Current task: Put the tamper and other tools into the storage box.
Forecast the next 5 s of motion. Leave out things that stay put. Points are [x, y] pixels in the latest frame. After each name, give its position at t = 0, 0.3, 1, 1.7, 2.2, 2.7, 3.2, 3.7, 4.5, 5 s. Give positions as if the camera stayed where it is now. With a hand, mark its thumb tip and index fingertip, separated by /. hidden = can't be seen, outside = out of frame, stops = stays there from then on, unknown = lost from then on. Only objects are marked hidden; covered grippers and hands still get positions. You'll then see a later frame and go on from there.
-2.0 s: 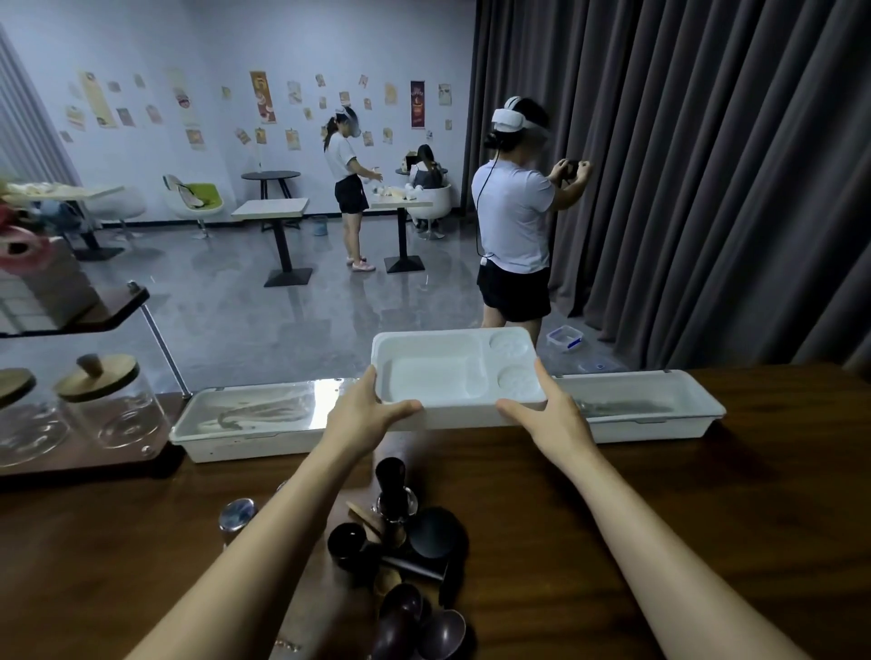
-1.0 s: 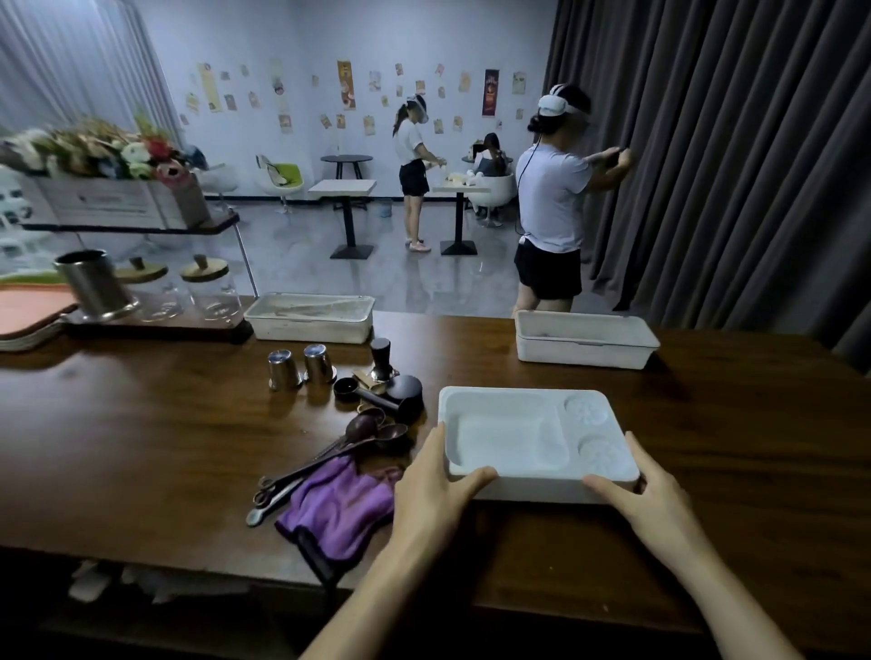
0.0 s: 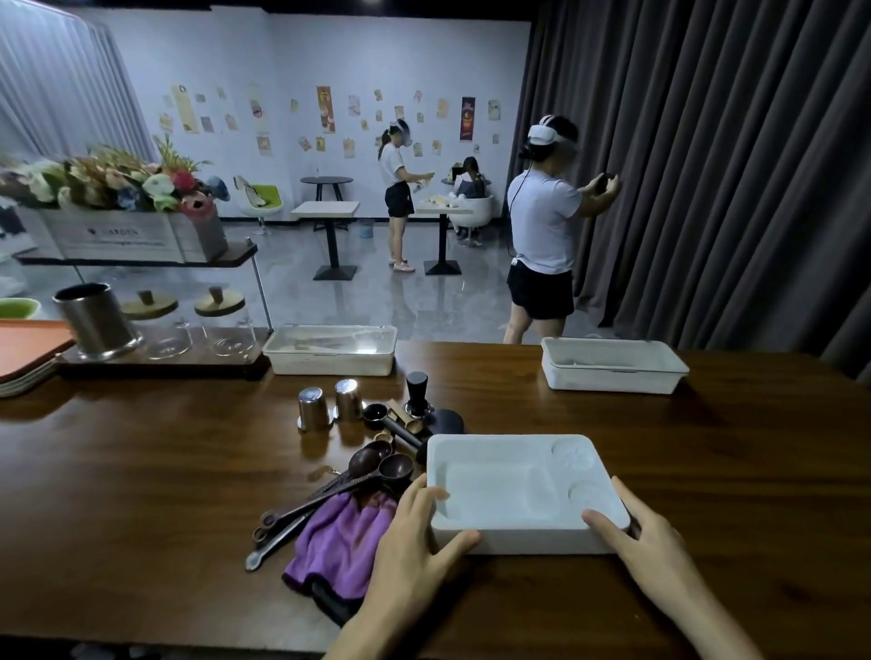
round black coffee distributor: [444, 423] [444, 423] [443, 419] [479, 402] [574, 442] stops
left hand: [480, 534]/[453, 501] [474, 523]/[441, 468] [467, 506]/[441, 473] [467, 506]/[443, 471] [468, 509]/[442, 473] [468, 509]/[441, 473] [478, 516]/[441, 466] stops
right hand: [579, 507]/[609, 474] [578, 477]/[597, 454] [443, 431]/[449, 418] [477, 414]/[481, 385] [574, 454]/[571, 417] [571, 457]/[573, 421] [565, 453]/[570, 422] [570, 458]/[572, 429] [489, 411]/[494, 383] [411, 392]/[411, 368]

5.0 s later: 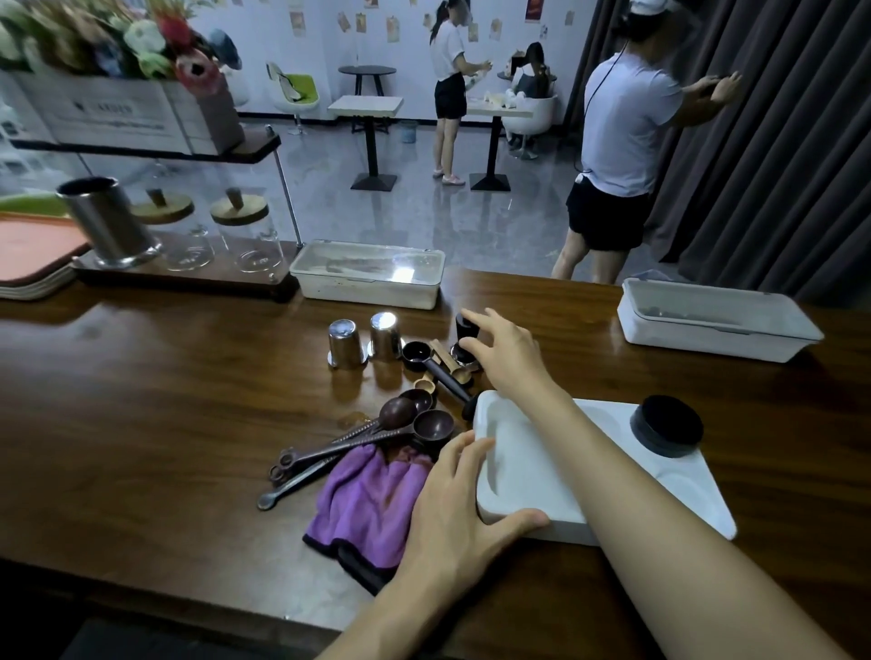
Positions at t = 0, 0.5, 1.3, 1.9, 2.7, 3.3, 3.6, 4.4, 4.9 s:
white compartment storage box: [599, 469] [599, 469] [599, 469] [599, 469] [599, 469] [599, 469] [599, 476] [616, 453] [608, 453]
black-handled steel tamper: [467, 340] [470, 341] [492, 351] [548, 352] [706, 485] [715, 491] [716, 490] [727, 464] [716, 460]
left hand: [549, 516]/[496, 432] [550, 516]/[499, 434] [551, 513]/[500, 436] [546, 512]/[500, 441] [543, 511]/[497, 442] [546, 511]/[496, 440] [546, 515]/[493, 433] [554, 485]/[520, 415] [505, 492]/[480, 420]
right hand: [462, 338]/[463, 308] [469, 329]/[464, 317] [486, 338]/[489, 329] [553, 342]/[553, 322] [711, 473]/[711, 436] [716, 497]/[725, 447] [684, 526]/[740, 444] [692, 514]/[723, 462] [536, 439]/[536, 408]

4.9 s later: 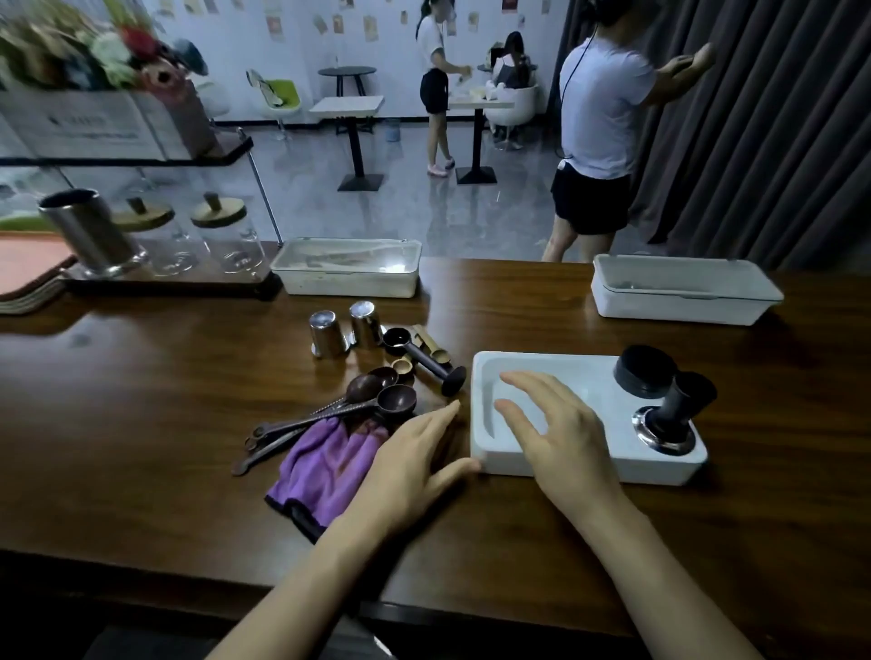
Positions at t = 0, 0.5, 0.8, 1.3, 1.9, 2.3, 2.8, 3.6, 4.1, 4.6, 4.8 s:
small steel cup: [365, 324] [365, 324] [362, 319] [422, 313] [561, 381] [559, 385] [493, 361] stops
left hand: [479, 458]/[455, 395] [368, 448]/[366, 404] [358, 438]/[360, 403] [363, 440]/[368, 413] [483, 440]/[477, 393] [481, 441]/[476, 397] [480, 439]/[475, 396] [411, 395]/[402, 358] [335, 342]/[322, 316] [323, 332]/[326, 315] [326, 323]/[327, 304]
right hand: [502, 404]/[503, 376] [353, 322]/[360, 293] [355, 319]/[362, 295] [418, 312]/[434, 282] [562, 381]/[578, 350] [567, 385]/[575, 370] [590, 436]/[584, 408] [637, 456]/[666, 405] [561, 434]/[604, 390] stops

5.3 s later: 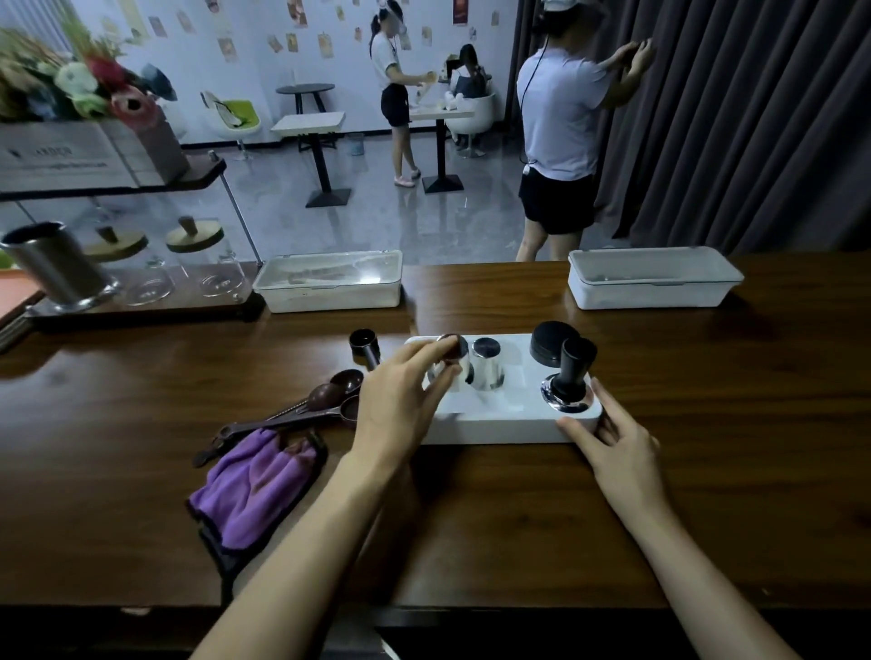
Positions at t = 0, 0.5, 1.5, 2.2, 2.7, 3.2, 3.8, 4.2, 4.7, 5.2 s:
small steel cup: [453, 359] [485, 390] [493, 395] stops
black scoop with tamper end: [366, 350] [366, 350] [366, 350] [366, 350] [379, 345] [402, 325] [487, 361] [486, 372] [472, 375] [462, 375]
left hand: [454, 365]/[453, 338] [495, 399]/[486, 383] [413, 343]/[408, 332] [366, 361]/[385, 347] [380, 355]/[376, 333] [390, 340]/[395, 321] [468, 367]/[480, 350] [467, 378]/[478, 363] [448, 378]/[459, 369] [445, 397]/[423, 377]

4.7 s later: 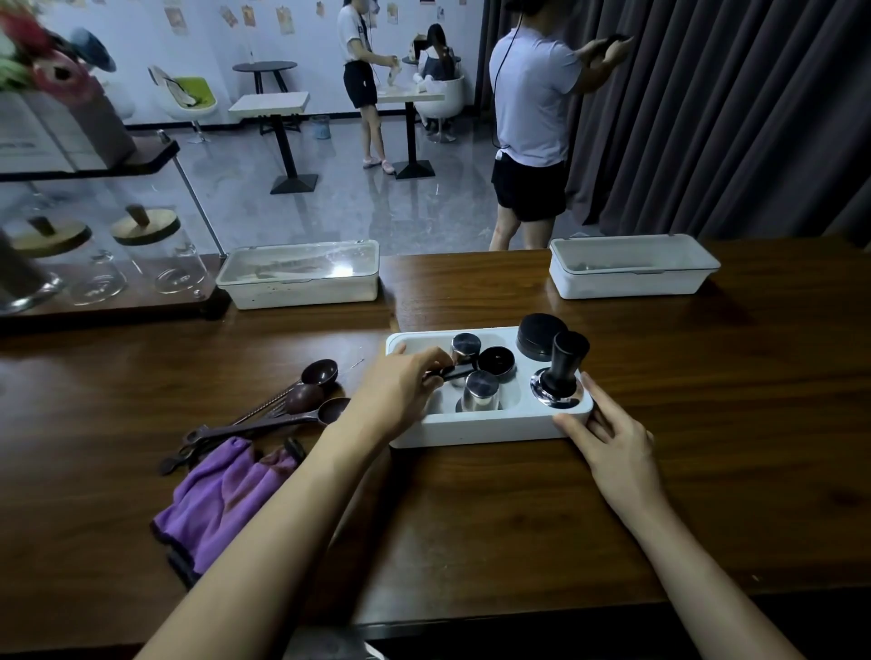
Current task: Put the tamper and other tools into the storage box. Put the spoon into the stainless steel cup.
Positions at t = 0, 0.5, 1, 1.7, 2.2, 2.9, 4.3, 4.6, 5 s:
white compartment storage box: [486, 385] [486, 384] [498, 351] [468, 259] [469, 269] stops
round black coffee distributor: [540, 336] [540, 336] [546, 306] [509, 223] [506, 236] stops
black-handled steel tamper: [562, 369] [562, 369] [568, 337] [519, 238] [518, 249] stops
small steel cup: [465, 348] [465, 348] [468, 325] [452, 240] [453, 249] stops
small steel cup: [480, 392] [480, 392] [489, 365] [463, 262] [464, 270] stops
black scoop with tamper end: [459, 372] [450, 373] [462, 344] [440, 250] [442, 260] stops
tall stainless steel cup: [16, 272] [16, 272] [16, 272] [16, 272] [16, 272] [16, 272] outside outside [58, 342]
left hand: [434, 376]/[445, 366] [433, 398]/[408, 377] [456, 390]/[420, 340] [440, 271]/[414, 270] [435, 287]/[414, 278] [258, 354]/[219, 312] outside outside [74, 380]/[20, 306]
right hand: [557, 420]/[582, 371] [550, 412]/[575, 357] [557, 379]/[580, 322] [504, 266]/[533, 233] [505, 277]/[531, 250] [353, 332]/[359, 298] outside/[13, 239] outside [101, 369]/[114, 305]

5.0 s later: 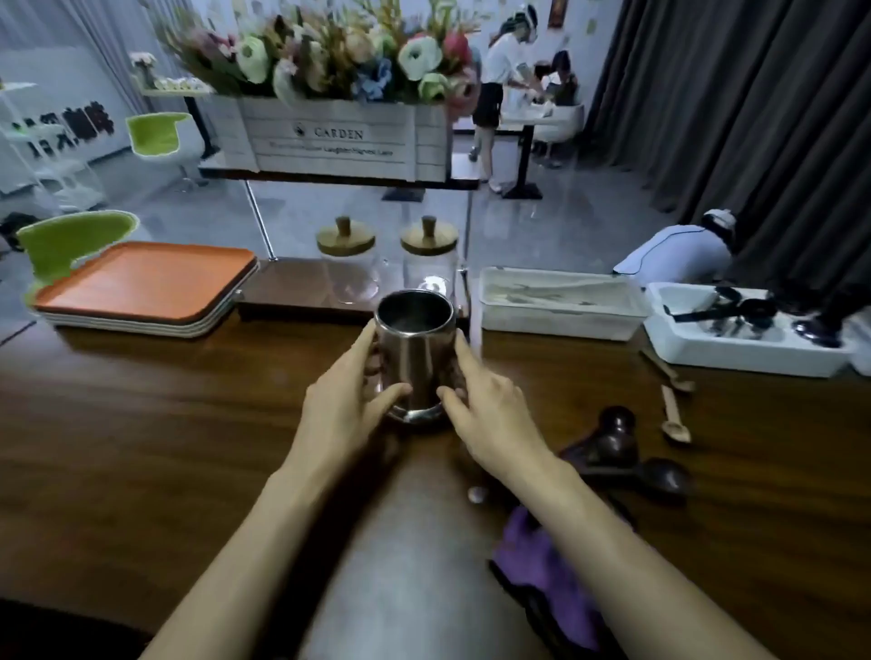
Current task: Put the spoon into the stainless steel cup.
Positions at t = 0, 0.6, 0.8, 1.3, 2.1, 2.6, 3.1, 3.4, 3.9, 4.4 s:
tall stainless steel cup: [415, 354] [565, 381] [564, 380] [554, 377] [572, 378] stops
long dark brown measuring spoon: [612, 474] [612, 474] [612, 474] [593, 473] [692, 388] [686, 391] [691, 356] [673, 357] [693, 252] [597, 314]
left hand: [408, 391]/[382, 311] [547, 414]/[530, 338] [541, 417]/[529, 340] [522, 422]/[524, 365] [577, 415]/[538, 365] [586, 416]/[538, 363] [586, 414]/[538, 362] [583, 415]/[539, 360] [587, 417]/[541, 357] [588, 417]/[552, 357]
right hand: [440, 386]/[457, 322] [589, 419]/[598, 354] [596, 421]/[597, 359] [608, 468]/[585, 447] [699, 418]/[685, 397] [661, 382]/[664, 379] [673, 356]/[651, 350] [673, 341]/[679, 326] [688, 252]/[685, 230] [592, 316]/[582, 302]

